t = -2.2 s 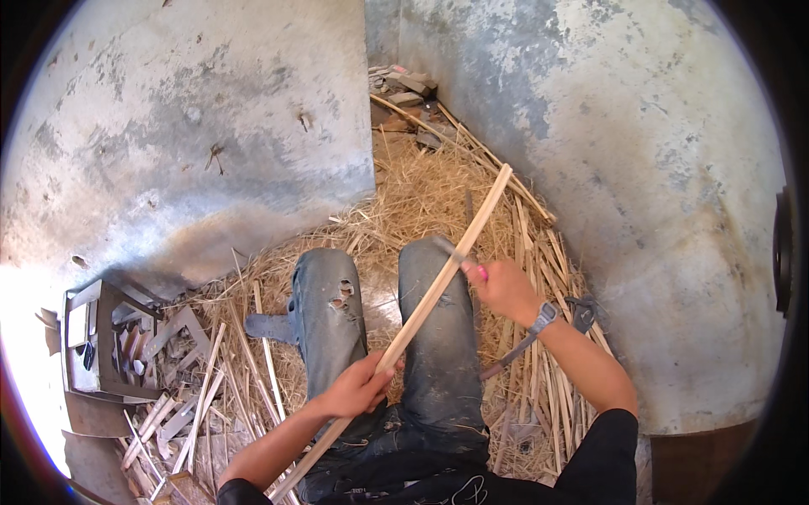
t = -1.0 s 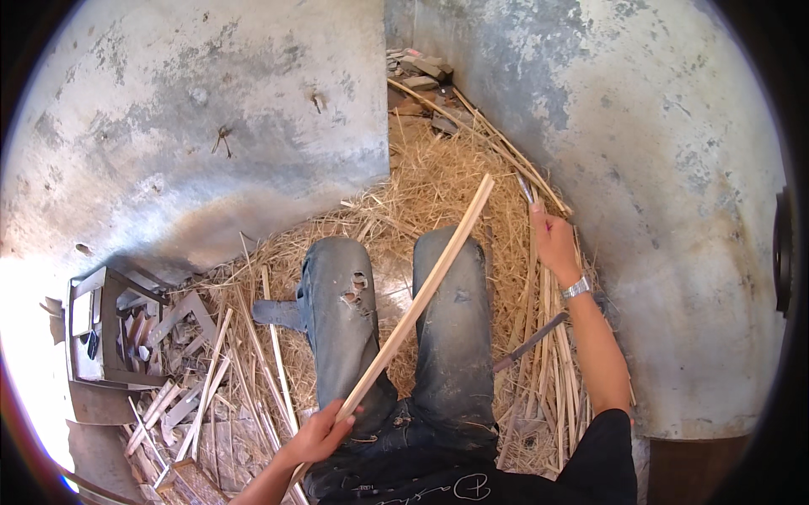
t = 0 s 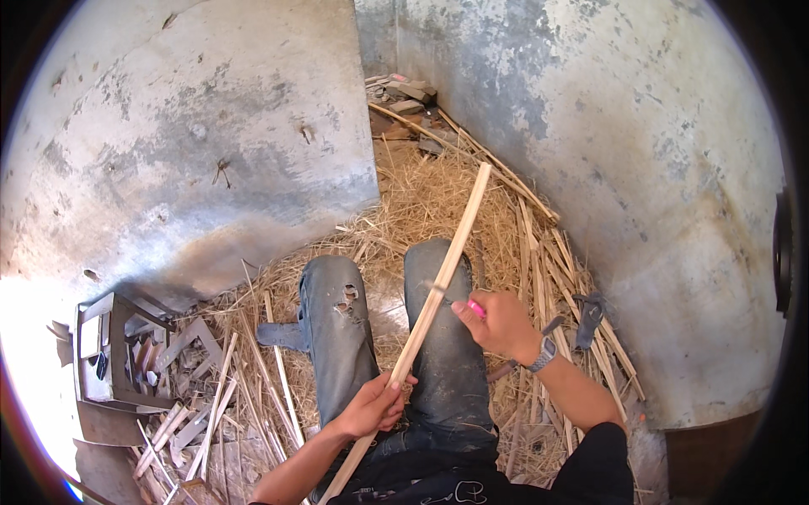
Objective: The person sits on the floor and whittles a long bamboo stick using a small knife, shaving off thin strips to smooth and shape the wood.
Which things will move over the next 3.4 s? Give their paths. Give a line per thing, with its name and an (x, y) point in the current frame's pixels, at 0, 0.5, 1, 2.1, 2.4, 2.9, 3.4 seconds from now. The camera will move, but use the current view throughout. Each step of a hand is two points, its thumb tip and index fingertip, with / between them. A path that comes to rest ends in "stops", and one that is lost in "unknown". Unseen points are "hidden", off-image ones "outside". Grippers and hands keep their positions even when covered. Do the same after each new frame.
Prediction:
pink-handled knife: (460, 303) (438, 329) (483, 232) (469, 303) (441, 340) (430, 334) (470, 261)
long pale bamboo strip: (418, 333) (421, 330) (419, 327) (414, 354) (416, 347) (418, 341) (411, 343)
left hand: (399, 383)/(415, 383) (403, 370)/(415, 381) (400, 374)/(413, 385) (386, 387)/(393, 416) (384, 388)/(393, 416) (391, 378)/(398, 406) (367, 398)/(372, 426)
right hand: (458, 307)/(480, 314) (442, 325)/(473, 325) (476, 252)/(493, 266) (455, 320)/(484, 328) (436, 350)/(468, 345) (431, 345)/(466, 339) (464, 274)/(489, 277)

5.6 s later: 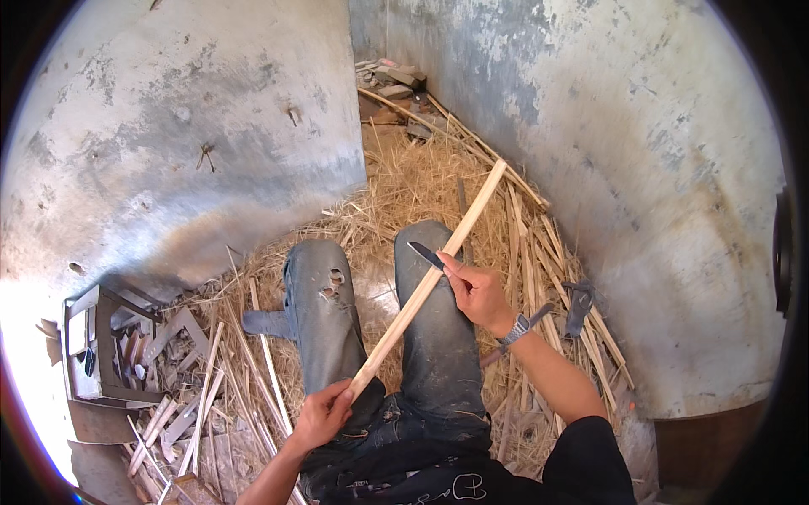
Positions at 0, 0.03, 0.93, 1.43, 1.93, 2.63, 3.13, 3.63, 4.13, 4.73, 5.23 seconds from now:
pink-handled knife: (439, 263) (440, 262) (470, 299) (479, 297) (611, 318) (516, 369) (507, 325) hidden hidden hidden hidden
long pale bamboo strip: (402, 322) (403, 321) (425, 314) (428, 318) (570, 251) (564, 300) (564, 300) (564, 300) (564, 300) (564, 300) hidden
flat bamboo strip with one dark side: (206, 385) (206, 385) (206, 385) (206, 385) (206, 385) (206, 385) (206, 385) (206, 385) (206, 385) (206, 385) (204, 358)
narrow brownish bamboo strip: hidden hidden hidden hidden hidden hidden (266, 383) (270, 403) (271, 394) (295, 394) (295, 394)
left hand: (350, 393)/(358, 389) (355, 388)/(362, 384) (375, 363)/(377, 345) (375, 357)/(390, 340) (220, 359)/(200, 352) (304, 426)/(286, 420) (279, 417)/(264, 424) (287, 439)/(277, 441) (270, 410)/(272, 418) (228, 394)/(215, 398) (216, 377)/(199, 372)
right hand: (455, 270)/(446, 251) (454, 272)/(445, 254) (460, 308)/(472, 273) (479, 305)/(480, 281) (604, 318)/(608, 320) (508, 377)/(515, 375) (501, 331)/(506, 333) (491, 367)/(491, 368) (492, 372)/(492, 375) (490, 369)/(491, 371) (499, 369)/(500, 371)

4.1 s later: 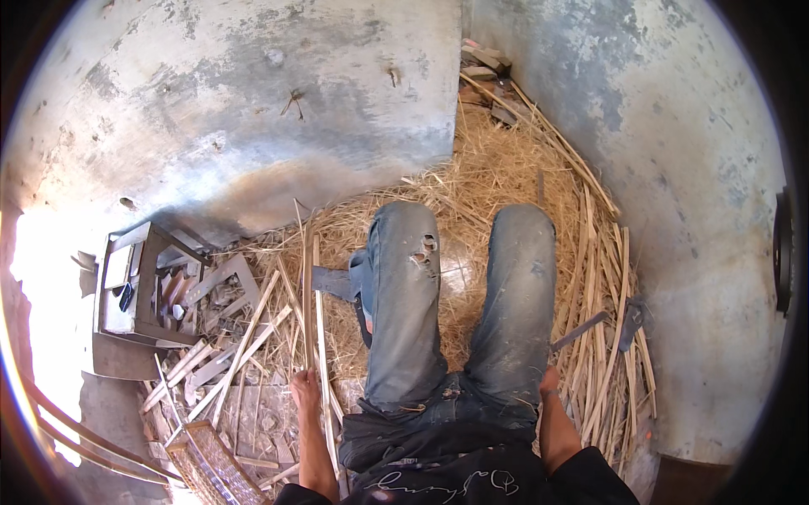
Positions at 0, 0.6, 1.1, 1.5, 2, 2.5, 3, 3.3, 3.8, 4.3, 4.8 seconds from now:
pink-handled knife: hidden hidden hidden hidden hidden hidden (636, 342) (591, 305) (510, 305) (509, 309) (512, 318)
flat bamboo strip with one dark side: (243, 346) (243, 346) (253, 312) (255, 319) (248, 304) (182, 219) (292, 37) (410, 116) (382, 124) (408, 126) (470, 87)
narrow brownish bamboo strip: (310, 353) (329, 342) stops
left hand: (311, 370)/(311, 378) (267, 347)/(252, 350) (257, 329)/(239, 322) (270, 335)/(260, 329) (257, 328)/(256, 325) (175, 209)/(175, 205) outside (384, 37)/(398, 29) outside (446, 191)/(427, 174) (460, 192)/(464, 187)
right hand: (536, 368)/(535, 371) (536, 364)/(536, 366) (544, 366)/(545, 369) (550, 375)/(552, 378) (555, 360)/(557, 362) (592, 316)/(592, 314) (671, 318)/(668, 306) (597, 296)/(589, 283) (512, 306)/(500, 292) (497, 317)/(492, 304) (502, 328)/(495, 322)

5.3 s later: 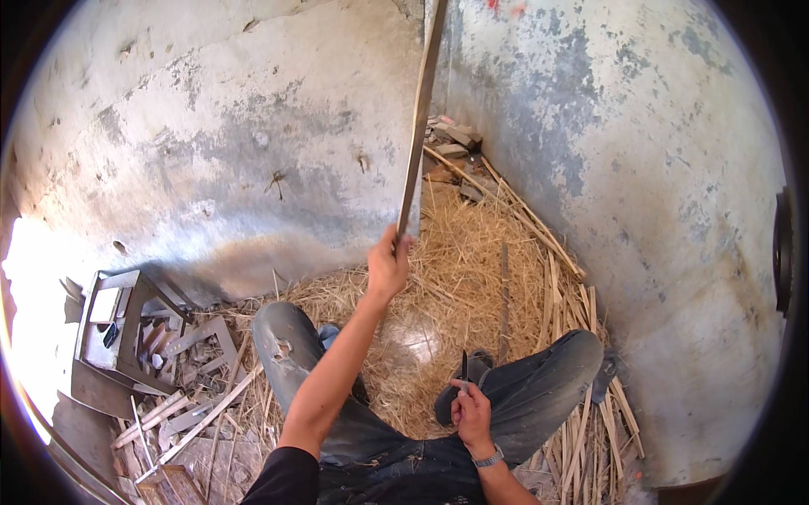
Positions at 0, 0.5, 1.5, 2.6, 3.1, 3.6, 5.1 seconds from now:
pink-handled knife: (464, 381) (550, 375) (496, 334) (484, 340) (491, 340) (528, 295) (462, 355)
flat bamboo strip with one dark side: (418, 133) (454, 294) (447, 383) (428, 398) (420, 402) (408, 393) (430, 386)
left hand: (405, 239)/(406, 229) (421, 319)/(419, 314) (422, 422)/(427, 401) (372, 451)/(371, 442) (362, 456)/(359, 448) (348, 459)/(347, 452) (439, 366)/(437, 393)
right hand: (456, 393)/(449, 386) (549, 379)/(536, 362) (495, 342)/(518, 354) (485, 344)/(504, 352) (490, 346)/(509, 355) (531, 300)/(540, 316) (461, 359)/(482, 367)

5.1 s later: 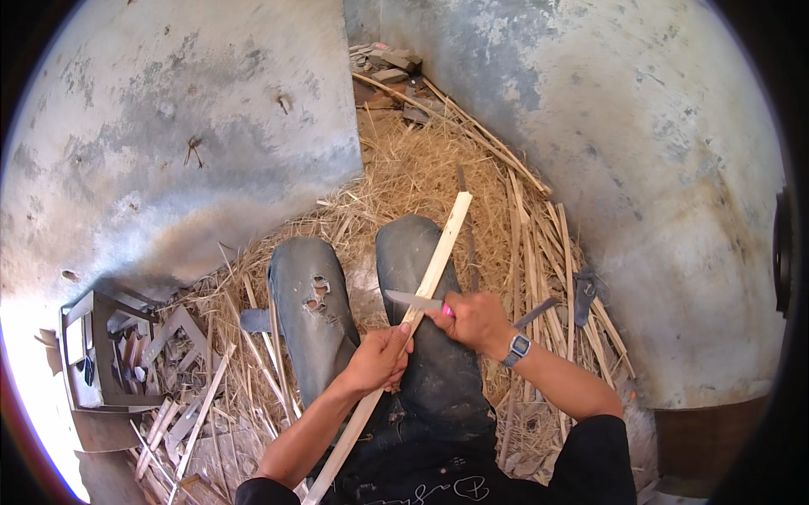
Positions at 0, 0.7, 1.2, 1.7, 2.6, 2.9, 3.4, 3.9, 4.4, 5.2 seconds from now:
pink-handled knife: (430, 304) (501, 238) (438, 311) (435, 303) (496, 206) (450, 286) (444, 295) (439, 295) (500, 180) (465, 214)
left hand: (406, 324)/(409, 353) (376, 352)/(380, 384) (408, 338)/(413, 365) (406, 340)/(411, 364) (397, 335)/(404, 364) (395, 329)/(397, 359) (397, 330)/(399, 359) (396, 330)/(399, 360) (390, 334)/(387, 363) (393, 338)/(396, 370)
right hand: (429, 311)/(455, 313) (484, 223)/(500, 253) (439, 318)/(472, 318) (439, 310)/(466, 310) (495, 210)/(515, 232) (440, 295)/(470, 300) (436, 308)/(468, 310) (432, 303)/(464, 301) (502, 184)/(521, 209) (477, 235)/(464, 214)

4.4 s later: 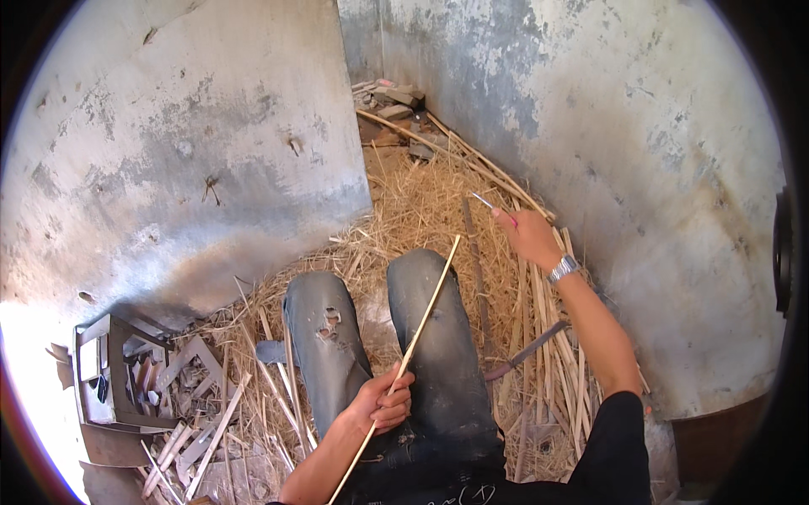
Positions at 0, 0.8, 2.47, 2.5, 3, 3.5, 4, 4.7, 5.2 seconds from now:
pink-handled knife: (496, 210) (463, 245) (439, 298) (430, 316) (444, 303) (451, 266) (434, 322) (471, 277) (466, 297)
left hand: (396, 360)/(394, 386) (399, 363)/(403, 394) (404, 359)/(414, 388) (403, 359)/(413, 388) (403, 360)/(412, 390) (410, 365)/(419, 389) (408, 365)/(424, 385) (410, 382)/(426, 378) (413, 387)/(428, 378)
right hand: (497, 213)/(518, 235) (476, 264)/(462, 244) (460, 307)/(439, 290) (456, 319)/(433, 304) (455, 324)/(429, 310) (467, 276)/(453, 253) (458, 331)/(428, 316) (478, 289)/(467, 269) (476, 308)/(446, 291)

